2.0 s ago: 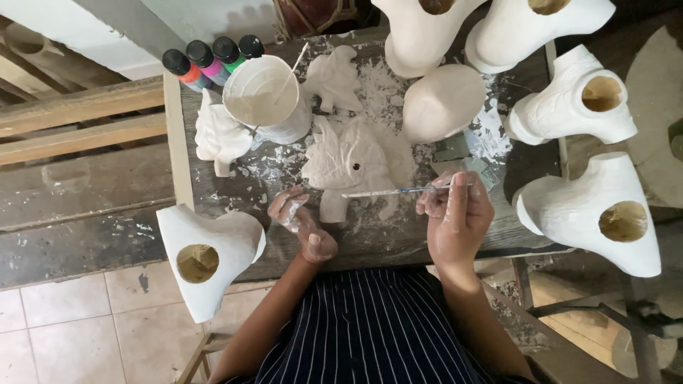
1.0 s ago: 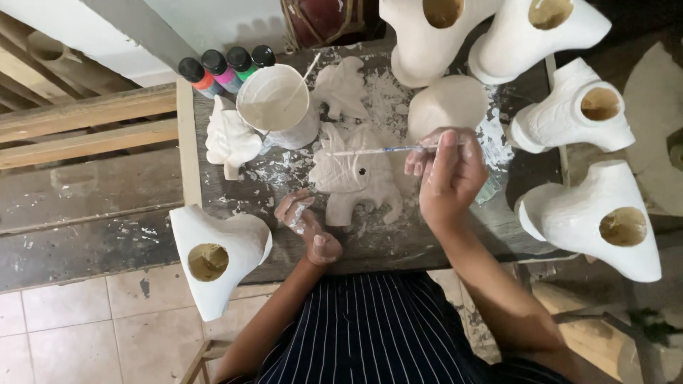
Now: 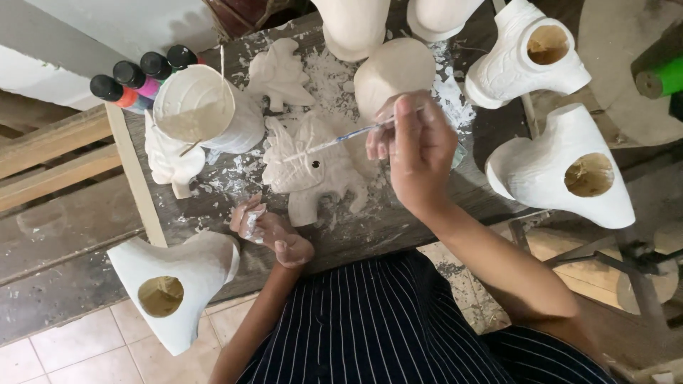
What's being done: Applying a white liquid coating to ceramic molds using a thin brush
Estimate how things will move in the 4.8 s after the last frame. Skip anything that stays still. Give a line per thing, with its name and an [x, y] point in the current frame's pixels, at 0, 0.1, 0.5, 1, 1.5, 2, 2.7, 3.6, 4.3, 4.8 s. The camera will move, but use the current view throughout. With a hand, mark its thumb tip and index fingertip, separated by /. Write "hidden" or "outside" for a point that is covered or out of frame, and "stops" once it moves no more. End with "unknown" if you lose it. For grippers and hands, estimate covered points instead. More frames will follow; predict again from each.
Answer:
thin paintbrush with blue handle: [350, 135] [359, 122] [374, 110] [388, 127] [353, 168] [338, 152] [338, 140] [309, 119] [308, 127] [292, 132]
left hand: [279, 249]/[259, 212] [278, 249]/[260, 212] [277, 239]/[258, 209] [283, 247]/[260, 211] [277, 248]/[262, 210] [265, 244]/[256, 210] [269, 239]/[263, 206] [265, 232]/[259, 204] [261, 239]/[262, 207] [269, 238]/[264, 207]
right hand: [406, 106]/[382, 121] [423, 90]/[399, 102] [422, 77]/[407, 90] [433, 99]/[416, 112] [410, 137]/[391, 153] [375, 137]/[356, 153] [370, 106]/[356, 130] [336, 86]/[326, 109] [309, 101]/[309, 131] [300, 106]/[300, 130]

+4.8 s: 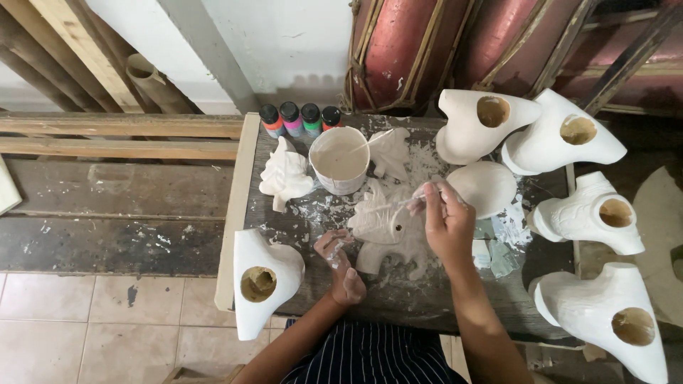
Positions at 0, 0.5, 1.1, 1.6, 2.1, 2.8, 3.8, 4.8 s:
thin paintbrush with blue handle: [412, 199] [371, 158] [371, 160] [477, 260] [456, 263] [457, 248] [464, 261] [460, 265]
left hand: [350, 271]/[350, 244] [342, 259]/[355, 247] [351, 271]/[350, 241] [350, 260]/[338, 231] [348, 254]/[328, 227] [347, 247]/[330, 229] [351, 241]/[336, 227] [334, 237]/[323, 223]
right hand: [428, 185]/[417, 200] [390, 151]/[382, 155] [384, 156]/[381, 153] [538, 262]/[506, 269] [507, 260]/[483, 268] [507, 256]/[483, 260] [515, 259]/[489, 265] [510, 260]/[487, 266]

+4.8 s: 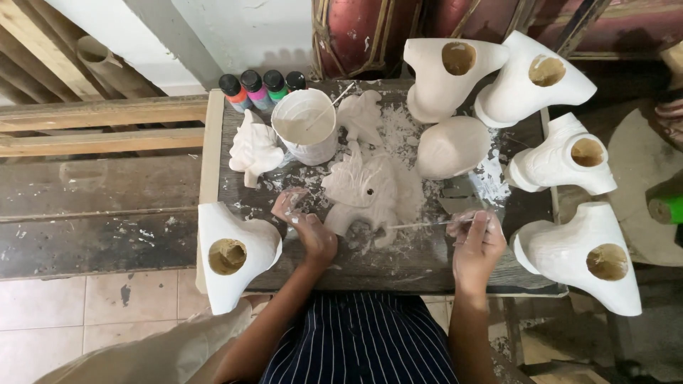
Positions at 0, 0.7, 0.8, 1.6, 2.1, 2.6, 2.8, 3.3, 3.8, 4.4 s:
thin paintbrush with blue handle: [438, 223] [442, 231] [444, 228] [446, 221] [407, 144] [309, 120] [305, 117] [379, 112] [443, 226] [447, 234]
left hand: [309, 207]/[296, 194] [311, 208]/[287, 192] [311, 208]/[287, 194] [308, 207]/[299, 199] [312, 220]/[318, 171] [319, 232]/[339, 171] [319, 232]/[339, 171] [330, 232]/[353, 171] [324, 239]/[343, 176] [326, 238]/[344, 176]
right hand: [486, 212]/[464, 221] [492, 219]/[467, 230] [493, 220]/[468, 229] [498, 214]/[472, 224] [463, 132]/[441, 134] [315, 113]/[319, 113] [304, 122]/[313, 121] [417, 113]/[403, 107] [498, 219]/[472, 227] [497, 228]/[473, 238]

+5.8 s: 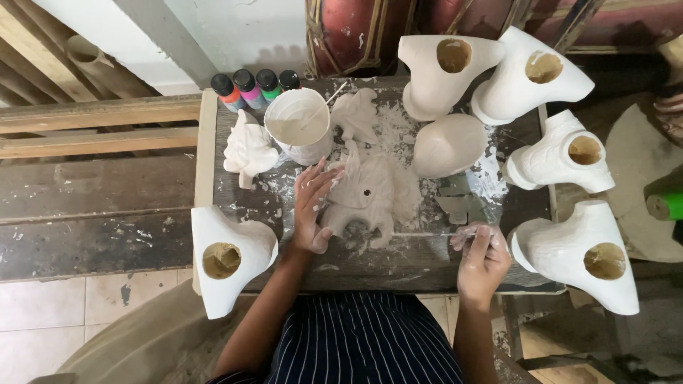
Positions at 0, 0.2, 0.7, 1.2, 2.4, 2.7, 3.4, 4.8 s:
right hand: [488, 226]/[465, 237] [481, 229]/[459, 241] [475, 232]/[456, 241] [485, 232]/[464, 243] [488, 216]/[465, 228] stops

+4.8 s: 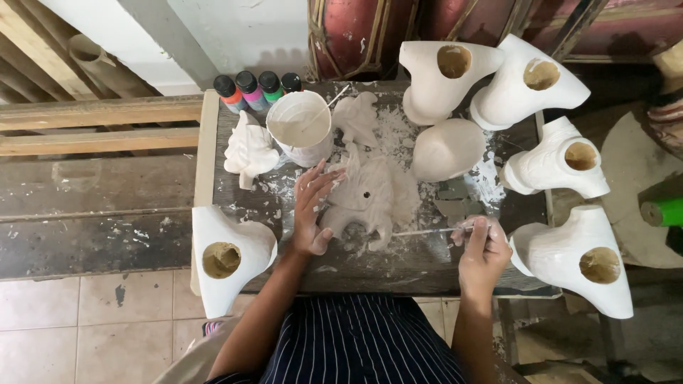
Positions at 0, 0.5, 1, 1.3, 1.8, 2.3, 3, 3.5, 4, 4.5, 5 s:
thin paintbrush with blue handle: [442, 230] [443, 226] [440, 219] [438, 220] [440, 217] [434, 205] [437, 192] [434, 203] [432, 206] [431, 207] [431, 199]
left hand: [331, 238]/[341, 180] [330, 239]/[340, 179] [330, 239]/[341, 180] [331, 237]/[340, 181] [329, 240]/[340, 181] [332, 238]/[342, 181] [350, 235]/[354, 179] [347, 246]/[357, 187] [344, 248]/[353, 189] [340, 245]/[348, 184] [337, 245]/[343, 183]
right hand: [484, 218]/[464, 231] [489, 218]/[466, 229] [486, 214]/[461, 222] [484, 215]/[460, 225] [487, 213]/[464, 223] [482, 207]/[458, 212] [479, 195]/[455, 204] [485, 199]/[461, 207] [484, 199]/[460, 210] [479, 198]/[455, 208] [479, 191]/[454, 200]

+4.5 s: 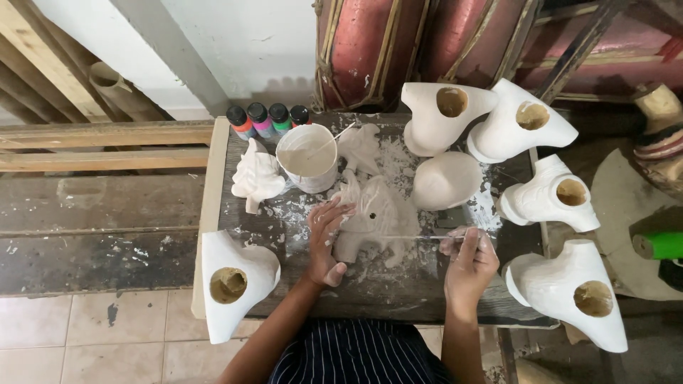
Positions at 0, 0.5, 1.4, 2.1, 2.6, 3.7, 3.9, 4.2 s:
thin paintbrush with blue handle: [431, 237] [432, 229] [432, 220] [437, 231] [440, 235] [430, 230] stops
left hand: [344, 274]/[352, 214] [341, 273]/[348, 213] [343, 274]/[347, 214] [345, 275]/[345, 212] stops
right hand: [477, 229]/[454, 238] [477, 224]/[453, 231] [477, 214]/[453, 222] [484, 221]/[458, 233] [489, 227]/[465, 235] [475, 220]/[450, 230] [477, 216]/[452, 226] [481, 214]/[456, 225]

